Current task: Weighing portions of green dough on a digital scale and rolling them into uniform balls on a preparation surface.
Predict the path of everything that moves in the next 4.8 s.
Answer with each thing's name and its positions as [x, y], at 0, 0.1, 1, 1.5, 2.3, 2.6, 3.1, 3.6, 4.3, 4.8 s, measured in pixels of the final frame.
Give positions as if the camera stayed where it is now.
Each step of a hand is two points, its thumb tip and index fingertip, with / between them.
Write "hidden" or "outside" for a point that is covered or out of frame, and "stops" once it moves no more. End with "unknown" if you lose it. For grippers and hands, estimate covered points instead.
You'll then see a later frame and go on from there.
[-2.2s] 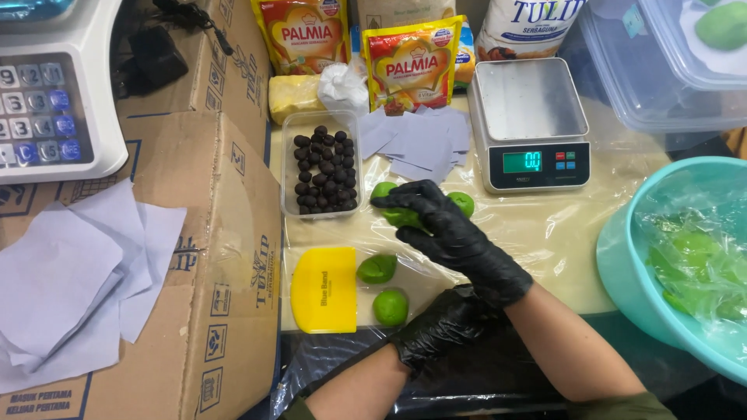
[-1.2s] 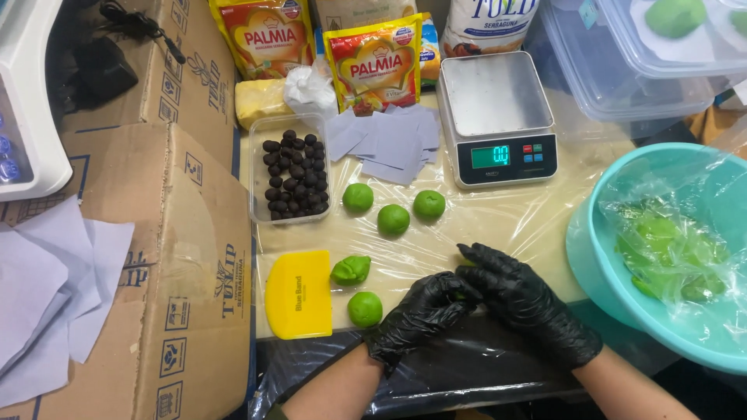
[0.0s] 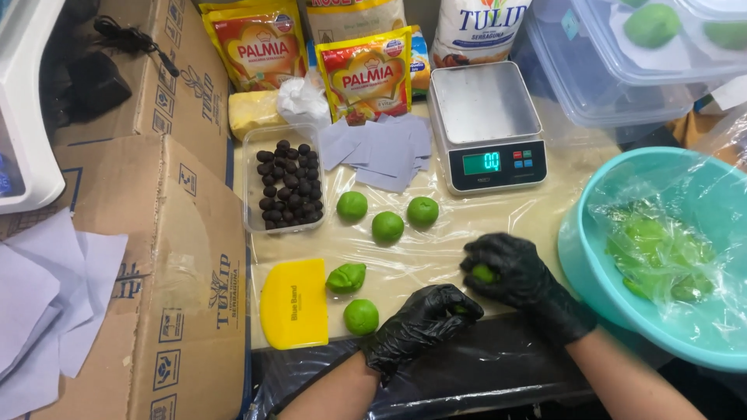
green dough ball: [483, 273] [473, 250] [489, 273] [488, 254] [463, 241] [454, 237] [462, 247] [469, 265] hidden hidden
small green dough scrap: [460, 309] [460, 308] [460, 310] [460, 311] [445, 305] [447, 310] [448, 316] stops
left hand: [473, 317]/[480, 312] [472, 316]/[479, 309] [471, 313]/[479, 308] [469, 317]/[481, 315] [458, 314]/[462, 308] [457, 318]/[465, 309] [460, 323]/[468, 315] stops
right hand: [463, 281]/[465, 263] [453, 249]/[460, 238] [464, 276]/[474, 268] [465, 263]/[473, 250] [466, 281]/[453, 267] [434, 241]/[440, 232] [443, 270]/[453, 245] [473, 213]/[458, 219] [432, 276]/[426, 260] [434, 276]/[428, 262]

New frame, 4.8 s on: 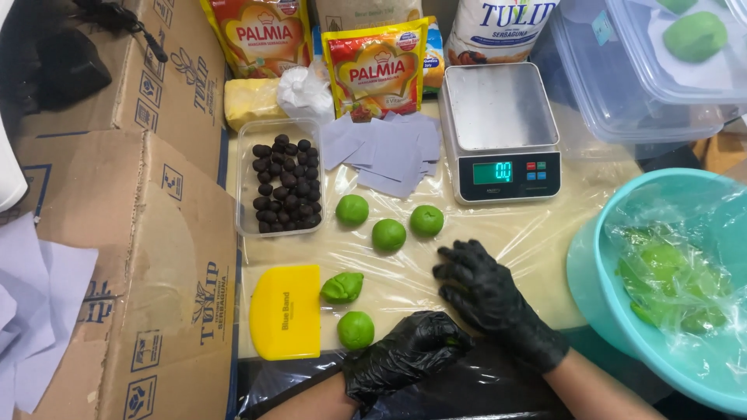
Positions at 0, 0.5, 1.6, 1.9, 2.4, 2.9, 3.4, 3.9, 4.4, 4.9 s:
green dough ball: hidden [455, 279] [481, 260] [488, 255] [489, 276] [473, 294] [478, 274] [473, 289] [476, 278] [479, 276]
right hand: [437, 290]/[432, 275] [437, 286]/[432, 269] [433, 295]/[430, 280] [462, 256]/[478, 247] [464, 282]/[478, 260] [466, 305]/[454, 275] [511, 236]/[493, 227] [453, 312]/[448, 293] [458, 295]/[453, 279] [462, 294]/[459, 261]

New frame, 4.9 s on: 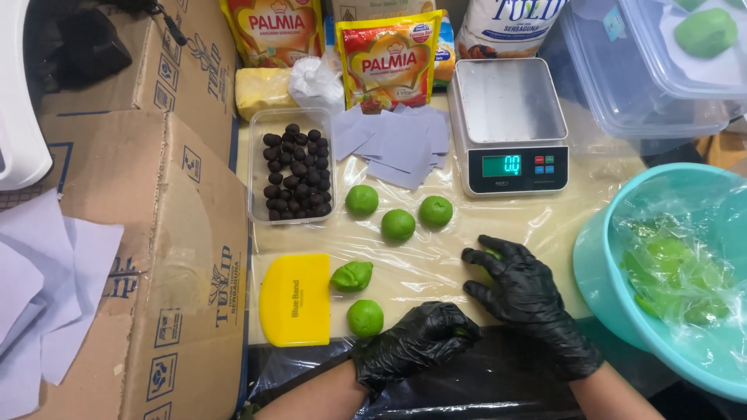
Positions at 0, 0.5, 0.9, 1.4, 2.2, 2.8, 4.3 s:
green dough ball: [487, 267] [532, 158] [517, 96] stops
small green dough scrap: [459, 333] [461, 332] [461, 333] [459, 332] [458, 332] hidden [438, 294]
left hand: [470, 340]/[480, 333] [469, 341]/[480, 335] [468, 334]/[476, 330] [470, 339]/[479, 335] [472, 339]/[479, 334] [438, 287]/[435, 263] [455, 299]/[456, 286]
right hand: [469, 285]/[467, 253] [507, 168]/[533, 134] [499, 113]/[518, 76] [676, 99]/[679, 88] [698, 117]/[683, 109] [443, 301]/[435, 282] [536, 110]/[551, 113]

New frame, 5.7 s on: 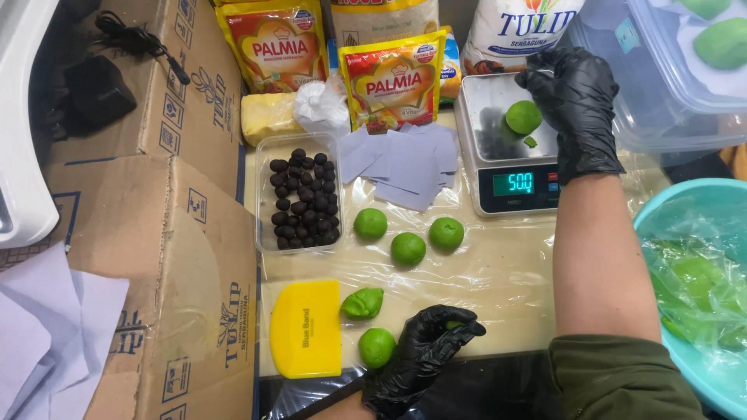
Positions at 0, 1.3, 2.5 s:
green dough ball: [523, 117] [504, 276] [516, 280]
right hand: [520, 74]/[535, 55] [489, 278]/[489, 260] [489, 276]/[507, 264]

